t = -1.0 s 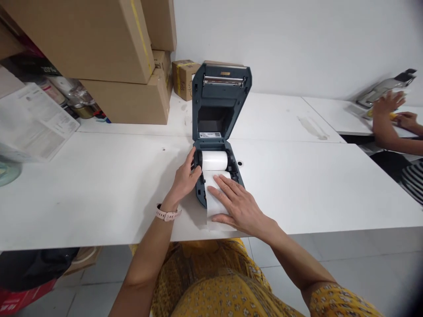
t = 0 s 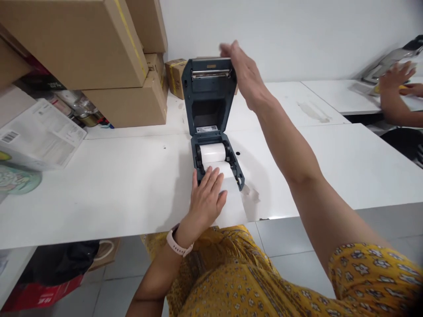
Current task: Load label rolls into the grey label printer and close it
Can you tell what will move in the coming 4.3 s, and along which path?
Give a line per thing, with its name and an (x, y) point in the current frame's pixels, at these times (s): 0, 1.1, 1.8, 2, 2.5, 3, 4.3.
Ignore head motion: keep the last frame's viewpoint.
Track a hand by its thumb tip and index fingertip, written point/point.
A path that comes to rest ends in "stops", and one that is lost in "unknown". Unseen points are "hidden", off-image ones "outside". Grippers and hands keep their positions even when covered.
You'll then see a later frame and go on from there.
grey label printer with hinged lid: hidden (217, 158) (216, 159) (217, 158) (217, 158) (218, 159) (212, 134)
left hand: (223, 190)/(227, 173) (209, 181)/(190, 164) (224, 204)/(220, 213) (224, 206)/(220, 213) (187, 192)/(192, 191) (205, 187)/(193, 169) (200, 157)/(193, 147)

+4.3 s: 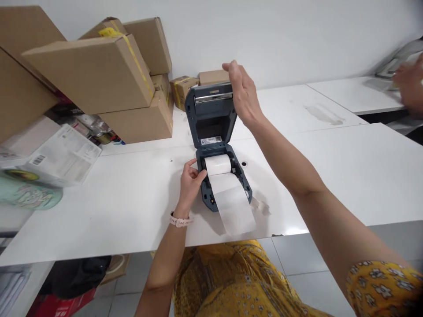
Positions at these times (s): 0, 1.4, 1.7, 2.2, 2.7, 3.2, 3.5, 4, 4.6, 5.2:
large white label roll: (218, 165) (277, 140) (255, 150) (246, 148) stops
small white paper roll: (244, 165) (244, 165) (244, 165) (244, 165) (252, 155) (219, 175) (219, 177) (218, 177) (217, 174) (220, 174)
right hand: (232, 63)/(219, 70) (285, 138)/(268, 117) (259, 155)/(249, 140) (259, 161)/(253, 162) (257, 157)/(246, 152) (220, 177)/(212, 170) (221, 182)/(209, 170) (217, 193)/(209, 170) (217, 193)/(219, 183) (226, 195)/(218, 180)

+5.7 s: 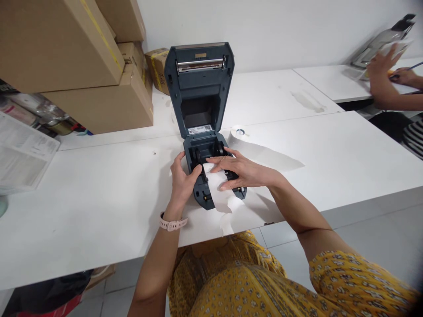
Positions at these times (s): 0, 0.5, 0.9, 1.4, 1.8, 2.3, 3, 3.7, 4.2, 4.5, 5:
grey label printer with hinged lid: (204, 135) (205, 134) (208, 137) (214, 166) (215, 165) (214, 164) (213, 164) (221, 162) (206, 136) stops
left hand: (199, 165)/(186, 152) (200, 163)/(186, 152) (232, 209)/(229, 188) (242, 275)/(248, 258) (208, 215)/(217, 228) (228, 209)/(227, 227) (197, 207)/(188, 188) (189, 195)/(185, 172) (199, 165)/(187, 151) stops
right hand: (220, 191)/(209, 174) (246, 143)/(236, 101) (232, 53)/(203, 67) (238, 199)/(223, 184) (238, 197)/(224, 184) (237, 196)/(222, 184) (221, 188)/(219, 182) (252, 186)/(248, 148) (213, 34)/(212, 22) (218, 80)/(218, 54) (208, 163)/(203, 168)

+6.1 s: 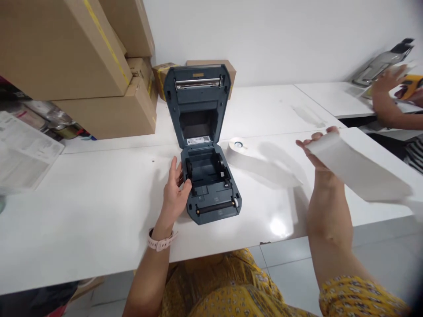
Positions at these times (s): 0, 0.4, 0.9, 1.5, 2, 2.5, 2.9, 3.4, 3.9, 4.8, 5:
grey label printer with hinged lid: (204, 148) (203, 148) (203, 149) (204, 148) (204, 148) (203, 148) (202, 147) (202, 148) (201, 150) (210, 178) (210, 176)
large white label roll: (237, 149) (237, 149) (237, 149) (242, 135) (204, 172) stops
small white paper roll: (322, 144) (259, 156) (247, 161) stops
left hand: (192, 177)/(174, 158) (193, 176)/(175, 157) (192, 176)/(177, 157) (192, 179)/(180, 157) (190, 179)/(177, 156) (190, 178)/(178, 157) (190, 178)/(179, 157) (196, 178)/(181, 158) (210, 213)/(181, 184) (202, 199)/(181, 177) (202, 199)/(181, 177)
right hand: (339, 141)/(320, 126) (260, 163)/(256, 154) (252, 158)/(246, 139) (246, 138)/(225, 122) (198, 188)/(192, 166) (208, 215)/(197, 189) (207, 231)/(201, 200) (211, 233)/(203, 204) (233, 45)/(206, 65) (234, 207)/(218, 191) (235, 208)/(217, 192)

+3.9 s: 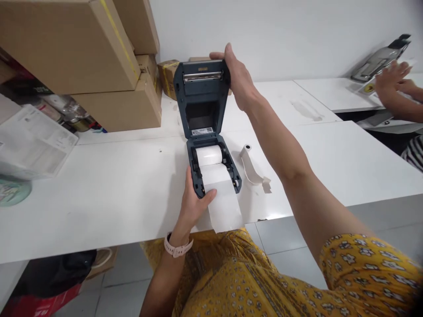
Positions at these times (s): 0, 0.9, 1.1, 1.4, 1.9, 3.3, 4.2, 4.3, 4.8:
grey label printer with hinged lid: (206, 137) (213, 161) (213, 160) (213, 162) (213, 162) (217, 158) (210, 138) stops
left hand: (214, 191)/(188, 168) (207, 178)/(188, 161) (207, 178)/(188, 161) (201, 199)/(193, 190) (229, 208)/(226, 221) (192, 182)/(188, 159) (198, 164)/(187, 146) (197, 164)/(185, 148) (193, 166)/(182, 147)
right hand: (234, 43)/(211, 61) (234, 185)/(221, 170) (236, 187)/(220, 172) (237, 185)/(218, 174) (239, 184)/(220, 175) (247, 175)/(237, 144) (209, 98)/(209, 90) (206, 141)/(202, 131) (207, 168)/(196, 152)

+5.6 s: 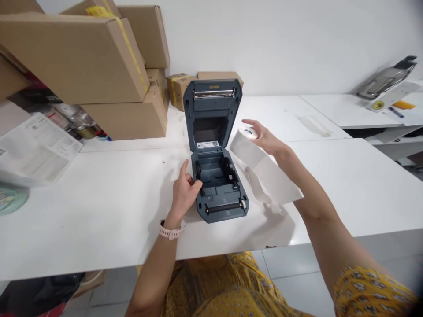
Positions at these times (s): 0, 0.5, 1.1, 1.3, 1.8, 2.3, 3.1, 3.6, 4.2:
large white label roll: (246, 141) (238, 148) stops
small white paper roll: (254, 165) (254, 165) (271, 164) (258, 161) (214, 179) (214, 181) (217, 181) stops
left hand: (197, 181)/(188, 160) (198, 180)/(189, 160) (197, 180)/(192, 161) (198, 181)/(192, 161) (198, 181)/(194, 161) (198, 180)/(194, 160) (205, 178)/(194, 158) (207, 177)/(193, 158) (217, 194)/(210, 175)
right hand: (242, 142)/(242, 122) (259, 157)/(255, 143) (276, 159)/(258, 156) (258, 166)/(243, 154) (214, 181)/(208, 174) (223, 207)/(213, 200) (221, 217)/(210, 207) (220, 220)/(210, 211) (246, 198)/(236, 178)

